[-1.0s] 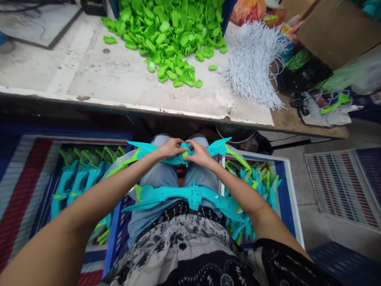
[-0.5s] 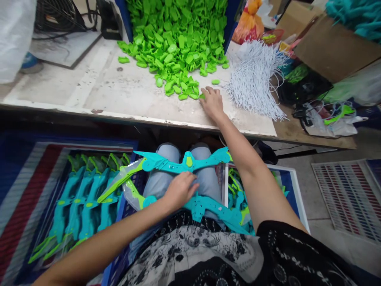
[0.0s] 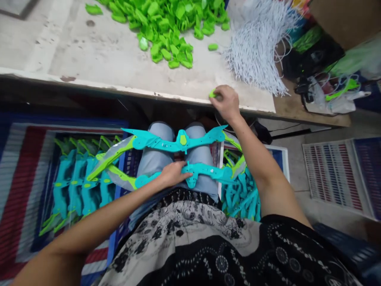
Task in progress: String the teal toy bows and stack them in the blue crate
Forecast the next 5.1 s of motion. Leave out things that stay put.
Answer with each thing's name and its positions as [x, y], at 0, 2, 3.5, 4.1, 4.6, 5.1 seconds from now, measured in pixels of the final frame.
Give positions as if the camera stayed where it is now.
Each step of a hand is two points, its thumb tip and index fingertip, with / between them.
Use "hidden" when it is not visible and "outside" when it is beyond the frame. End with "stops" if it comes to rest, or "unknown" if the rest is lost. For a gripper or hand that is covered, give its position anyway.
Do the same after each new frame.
small green plastic cap: [213, 95] [191, 177] [191, 178] hidden hidden hidden
left hand: [191, 174]/[187, 166] [193, 169]/[190, 172] [196, 175]/[194, 173] [195, 176]/[188, 178] [185, 184]/[192, 176] [180, 179]/[193, 166]
right hand: [212, 95]/[212, 93] [195, 182]/[188, 179] [191, 179]/[189, 169] [188, 182]/[191, 172] [212, 105]/[208, 103] [190, 63]/[189, 63]

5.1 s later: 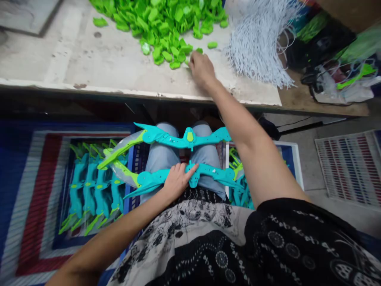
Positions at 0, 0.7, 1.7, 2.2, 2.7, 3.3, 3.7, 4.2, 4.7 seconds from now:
teal toy bow with green tips: [193, 173] [196, 178] [196, 178] [196, 179] [196, 182] [195, 180] [197, 179] [195, 178] [195, 186]
small green plastic cap: hidden [205, 87] [198, 142] [196, 180] [196, 184] stops
left hand: [186, 177]/[198, 164] [196, 176]/[192, 178] [196, 174]/[191, 176] [198, 175]/[192, 177] [199, 178]/[193, 173] [192, 182]/[189, 167] [186, 181]/[189, 170] [184, 185]/[185, 175] [183, 192]/[185, 181]
right hand: [191, 62]/[190, 62] [208, 74]/[207, 78] [197, 146]/[196, 139] [198, 186]/[194, 180] [195, 185]/[195, 171] [204, 177]/[203, 164] [216, 183]/[215, 168] [215, 184]/[215, 170] [216, 193]/[217, 177]

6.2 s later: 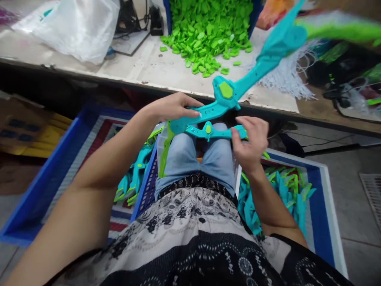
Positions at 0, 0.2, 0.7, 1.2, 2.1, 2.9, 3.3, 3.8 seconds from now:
teal toy bow with green tips: [208, 132] [208, 132] [208, 132] [206, 132] [197, 136] [192, 135] [199, 131] [196, 132]
teal toy bow with green tips: [226, 95] [215, 124] [199, 154] [195, 163] [196, 157] stops
small green plastic cap: [226, 90] [216, 121] [199, 152] [196, 159] [197, 155] stops
white bow string: hidden hidden hidden hidden hidden hidden [271, 131] [260, 122]
white bow string: hidden hidden hidden hidden hidden hidden [278, 127] [286, 124]
left hand: [200, 118]/[208, 113] [190, 134]/[198, 131] [177, 155]/[186, 155] [179, 157]/[185, 158] [190, 136]/[193, 132] [190, 135]/[192, 131] [209, 130]/[212, 125] [253, 138]/[253, 138]
right hand: [233, 131]/[233, 118] [234, 138]/[238, 123] [216, 159]/[218, 151] [216, 139]/[214, 128] [228, 144]/[228, 144] [298, 81]/[299, 82] [274, 146]/[272, 148] [270, 136]/[268, 136]

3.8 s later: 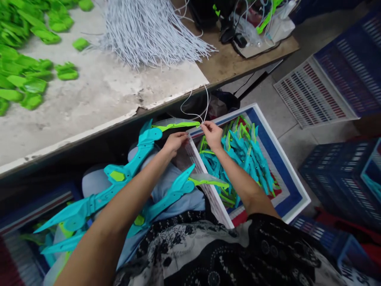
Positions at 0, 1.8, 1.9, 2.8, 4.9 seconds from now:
white bow string: [186, 107] hidden hidden [138, 183] [138, 183]
white bow string: [207, 102] [192, 99] [196, 108] [231, 185] [214, 190]
right hand: [202, 124]/[201, 124] [210, 134]/[210, 133] [219, 142]/[218, 139] [231, 187]/[229, 186] [224, 186]/[226, 174]

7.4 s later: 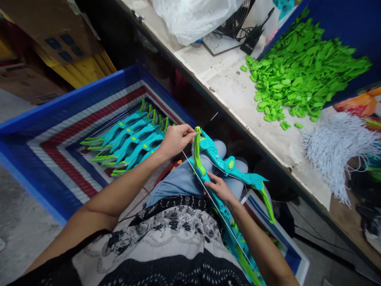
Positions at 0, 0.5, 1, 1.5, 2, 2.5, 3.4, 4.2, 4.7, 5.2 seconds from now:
teal toy bow with green tips: [223, 208] [222, 209] [222, 210] [220, 209] [218, 208] [215, 200] [215, 193] [218, 201] [212, 209] [220, 202]
white bow string: [211, 199] [212, 201] [212, 200] [209, 198] [203, 191] [212, 176] [213, 191] [215, 195] [190, 200] [198, 211]
left hand: [196, 133]/[195, 137] [194, 134]/[195, 138] [196, 134]/[196, 136] [196, 137]/[197, 130] [198, 137]/[195, 135] [192, 134]/[193, 131] [195, 120]/[192, 122] [195, 129]/[193, 128] [172, 154]/[175, 151] [151, 157]/[150, 156]
right hand: [204, 182]/[202, 170] [203, 182]/[202, 170] [203, 182]/[202, 170] [201, 184]/[200, 171] [200, 139]/[199, 131] [204, 119]/[206, 122] [196, 119]/[192, 119] [196, 124]/[193, 127] [179, 145]/[177, 149] [218, 167]/[221, 160]

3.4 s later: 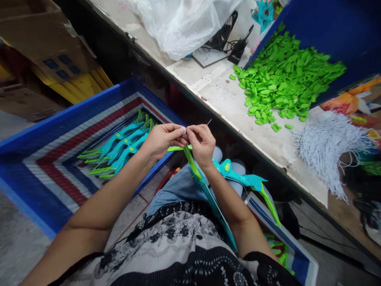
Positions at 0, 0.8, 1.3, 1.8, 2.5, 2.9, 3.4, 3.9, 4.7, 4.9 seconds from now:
teal toy bow with green tips: [227, 170] [227, 170] [227, 170] [232, 176] [229, 171] [230, 173] [235, 180] [234, 180] [234, 179] [232, 175]
teal toy bow with green tips: [211, 200] [215, 208] [211, 216] [221, 208] stops
white bow string: [219, 176] [219, 176] [219, 176] [219, 176] [223, 169] [249, 199] [237, 196] [224, 178] [223, 173] [223, 173]
white bow string: [210, 199] [212, 203] [189, 209] [199, 220] stops
left hand: [189, 130]/[186, 132] [189, 138]/[188, 137] [169, 163]/[172, 161] [149, 168]/[148, 167] [214, 167]/[210, 169] [226, 172]/[225, 166] [201, 149]/[198, 148] [196, 123]/[194, 125] [201, 121]/[198, 120] [201, 124]/[198, 122]
right hand: [189, 130]/[186, 130] [190, 134]/[187, 137] [175, 155]/[174, 158] [216, 172]/[219, 165] [213, 167]/[214, 156] [216, 170]/[216, 155] [223, 171]/[219, 160] [223, 171]/[219, 160] [222, 172]/[219, 161] [222, 159]/[221, 151]

